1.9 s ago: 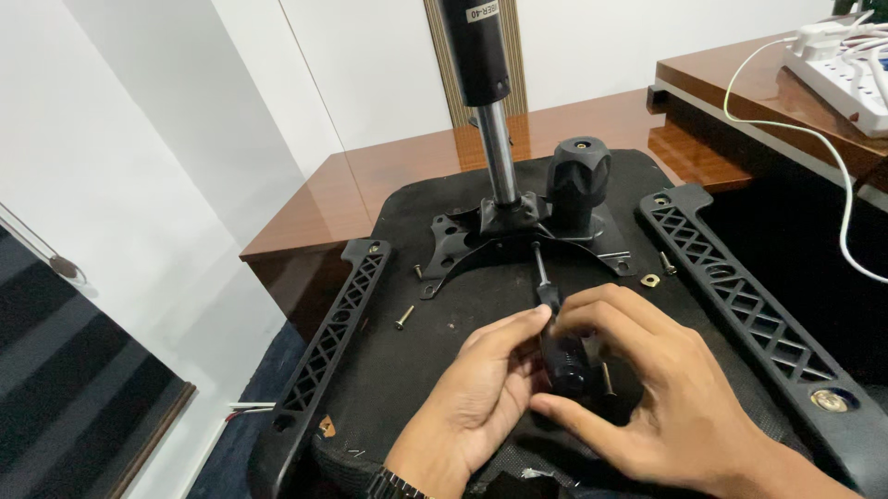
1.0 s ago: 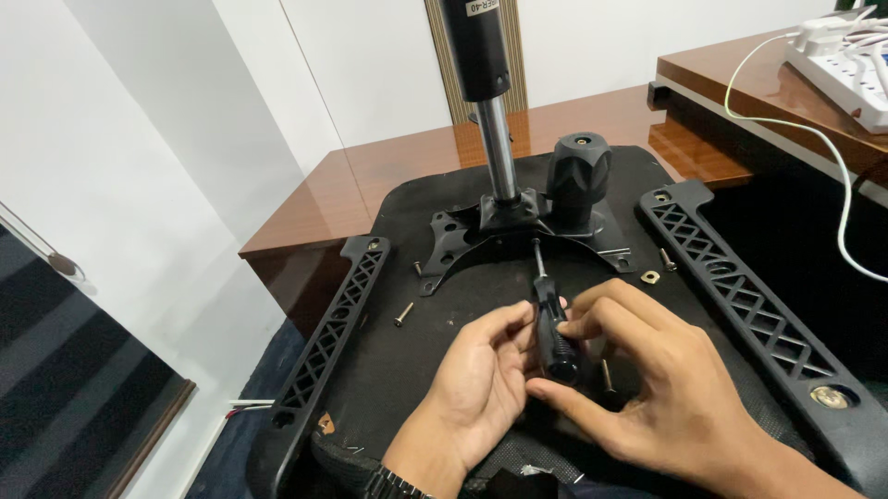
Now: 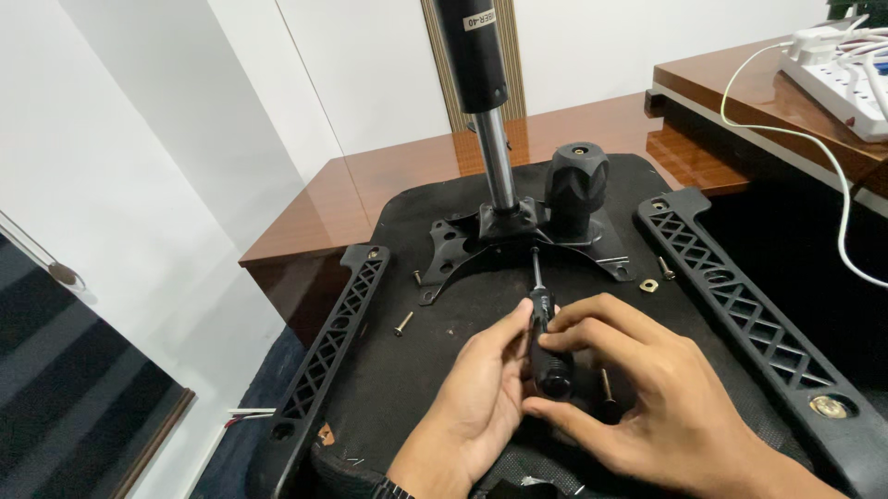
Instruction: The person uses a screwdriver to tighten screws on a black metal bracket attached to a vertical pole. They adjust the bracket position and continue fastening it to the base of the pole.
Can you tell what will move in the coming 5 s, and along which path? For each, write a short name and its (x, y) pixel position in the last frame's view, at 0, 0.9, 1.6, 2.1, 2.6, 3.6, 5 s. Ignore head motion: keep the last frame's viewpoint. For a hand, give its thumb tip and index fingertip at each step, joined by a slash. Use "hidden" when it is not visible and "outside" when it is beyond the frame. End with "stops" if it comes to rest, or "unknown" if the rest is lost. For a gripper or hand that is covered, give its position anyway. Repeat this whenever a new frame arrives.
right hand: (534, 410)/(548, 343) (546, 417)/(545, 346) (551, 405)/(546, 344) (556, 407)/(539, 344) (556, 397)/(557, 330) (539, 396)/(553, 343) (536, 395)/(557, 347)

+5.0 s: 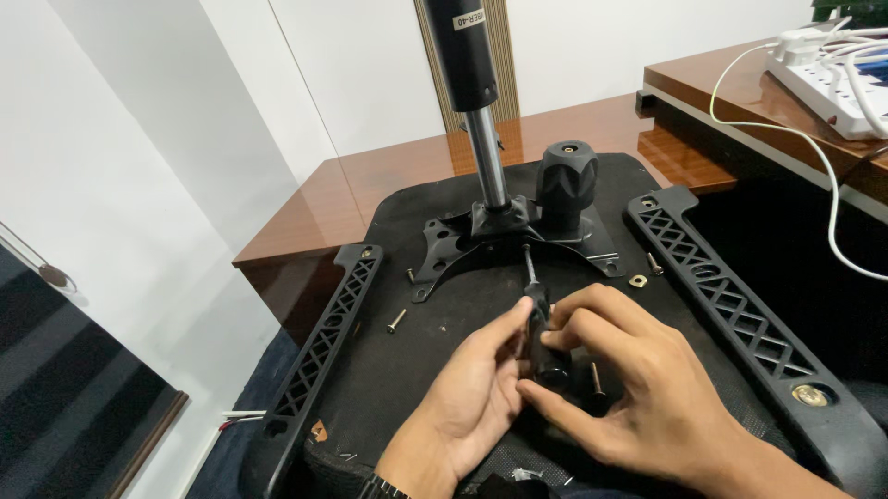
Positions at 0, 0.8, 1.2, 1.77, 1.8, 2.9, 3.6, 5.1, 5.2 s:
left hand: (524, 303)/(553, 323) (518, 298)/(542, 318) (526, 310)/(551, 321) (523, 312)/(541, 303) (524, 312)/(540, 302) (514, 302)/(549, 318) (525, 304)/(553, 317) (519, 301)/(546, 310) (523, 312)/(554, 319)
right hand: (527, 392)/(548, 344) (539, 416)/(531, 348) (537, 381)/(562, 333) (530, 393)/(551, 338) (529, 396)/(547, 336) (533, 392)/(546, 346) (540, 379)/(577, 350) (534, 389)/(564, 340) (524, 392)/(556, 337)

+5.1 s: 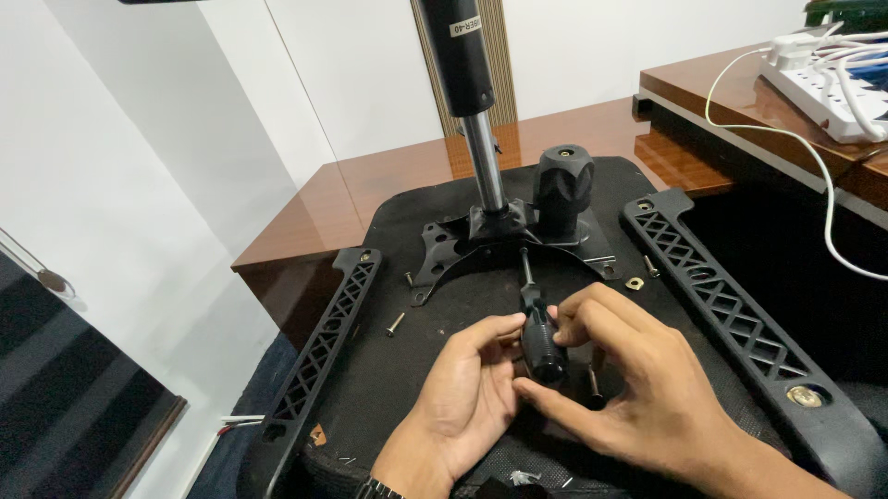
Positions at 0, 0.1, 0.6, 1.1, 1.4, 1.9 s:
right hand: (530, 392)/(560, 343) (520, 395)/(551, 341) (524, 394)/(547, 337) (528, 399)/(545, 348) (539, 417)/(536, 349) (530, 408)/(540, 349)

